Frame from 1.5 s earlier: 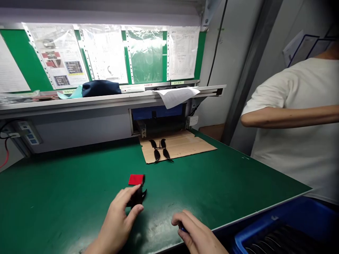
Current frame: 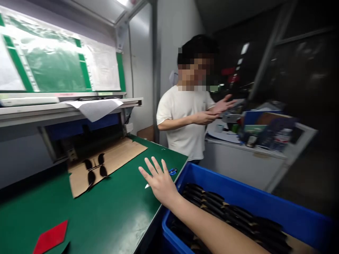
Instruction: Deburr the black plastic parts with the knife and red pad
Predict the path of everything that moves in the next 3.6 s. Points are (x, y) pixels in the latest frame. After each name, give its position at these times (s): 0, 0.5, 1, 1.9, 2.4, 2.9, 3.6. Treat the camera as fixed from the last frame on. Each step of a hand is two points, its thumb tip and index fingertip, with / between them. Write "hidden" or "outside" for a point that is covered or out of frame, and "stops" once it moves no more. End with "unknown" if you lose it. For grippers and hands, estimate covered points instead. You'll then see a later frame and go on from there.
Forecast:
blue utility knife: (169, 174) hidden hidden hidden hidden outside (89, 220)
curved black plastic part: (66, 249) (66, 249) (66, 249) (66, 249) (66, 249) (66, 249) outside
left hand: (150, 173)/(151, 170) (234, 93)/(227, 97) (170, 143)/(174, 141) (218, 164)/(218, 162) unknown
right hand: (152, 179)/(141, 168) (172, 168)/(161, 153) (185, 166)/(171, 151) (181, 174)/(169, 165) (158, 207)/(151, 203) outside (61, 252)/outside

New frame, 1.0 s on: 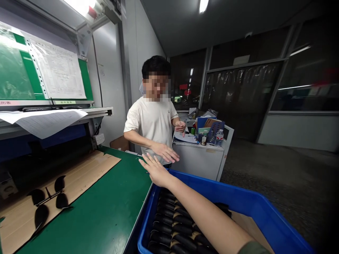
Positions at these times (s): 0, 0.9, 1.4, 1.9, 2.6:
left hand: (135, 154)/(140, 151) (175, 168)/(174, 167) unknown
right hand: (154, 173)/(140, 161) (151, 182)/(139, 175) (127, 229)/(119, 227) unknown

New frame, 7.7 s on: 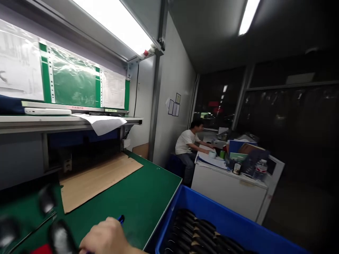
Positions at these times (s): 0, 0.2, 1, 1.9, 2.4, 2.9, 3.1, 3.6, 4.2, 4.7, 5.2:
blue utility knife: (120, 221) (131, 213) (109, 205) stops
red square pad: (41, 250) (41, 250) (38, 220) (44, 226) (57, 212) (45, 245) (48, 241) stops
right hand: (84, 253)/(88, 244) outside/(99, 243) (36, 230)/(31, 217) (26, 243)/(14, 241) (45, 214)/(40, 210) (36, 239)/(31, 232) (56, 204)/(52, 204) outside outside/(51, 242) outside outside

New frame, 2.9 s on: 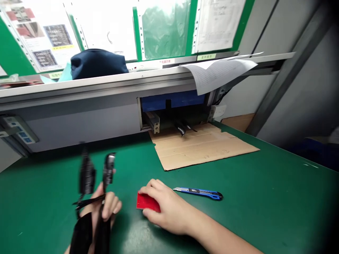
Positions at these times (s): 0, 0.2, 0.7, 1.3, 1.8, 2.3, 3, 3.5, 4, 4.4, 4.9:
blue utility knife: (200, 193) (200, 193) (200, 193) (200, 193) (200, 193) (200, 193) (200, 193) (200, 193) (200, 193) (189, 189) (182, 237)
black plastic sprue with molded parts: (94, 200) (116, 221) outside (129, 236) outside outside outside outside hidden hidden hidden
curved black plastic part: hidden hidden hidden hidden hidden outside (180, 252) stops
stack of curved black plastic parts: hidden hidden hidden hidden hidden hidden outside (140, 251) outside outside outside
left hand: (108, 189)/(115, 182) (120, 202)/(119, 210) outside (122, 244)/outside outside unknown
right hand: (146, 206)/(140, 195) (159, 182)/(154, 179) outside/(148, 246) (166, 243)/(165, 227) outside outside outside outside/(132, 238) outside/(128, 237) (190, 200)/(187, 193) outside

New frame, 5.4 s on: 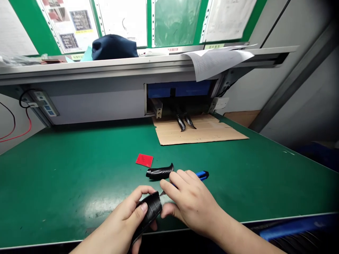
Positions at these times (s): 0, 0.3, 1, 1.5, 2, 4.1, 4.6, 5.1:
blue utility knife: (193, 179) (196, 184) (197, 192) (200, 186) (200, 188) hidden hidden outside
curved black plastic part: (160, 172) (160, 172) (160, 172) (160, 172) (160, 172) hidden hidden (172, 180)
stack of curved black plastic parts: (148, 213) (152, 218) (160, 214) (155, 212) (156, 214) hidden hidden hidden
left hand: (148, 200)/(154, 195) (152, 203)/(157, 202) (160, 203)/(163, 201) (155, 195)/(157, 196) (158, 198)/(159, 201) unknown
right hand: (159, 215)/(164, 189) (160, 213)/(170, 198) (166, 212)/(179, 216) (162, 208)/(174, 200) (161, 207)/(176, 205) unknown

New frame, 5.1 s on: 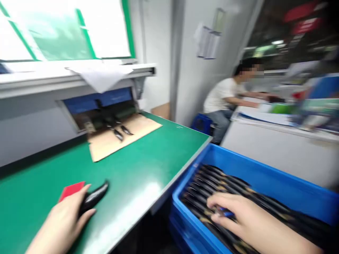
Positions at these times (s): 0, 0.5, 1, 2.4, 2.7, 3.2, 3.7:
blue utility knife: (225, 212) (89, 209) (67, 215) hidden (49, 221) (59, 214) (85, 191)
curved black plastic part: (93, 198) (56, 202) (23, 219) outside (6, 237) (16, 229) (5, 236)
left hand: (88, 208)/(86, 190) (36, 209)/(57, 199) (10, 227)/(34, 210) outside/(1, 229) outside/(13, 219) (7, 232)/(26, 212) outside/(16, 217)
right hand: (212, 213)/(209, 210) (58, 236)/(61, 216) (38, 230)/(48, 227) (6, 242)/(50, 230) (18, 244)/(34, 228) (33, 231)/(37, 227) (34, 235)/(60, 219)

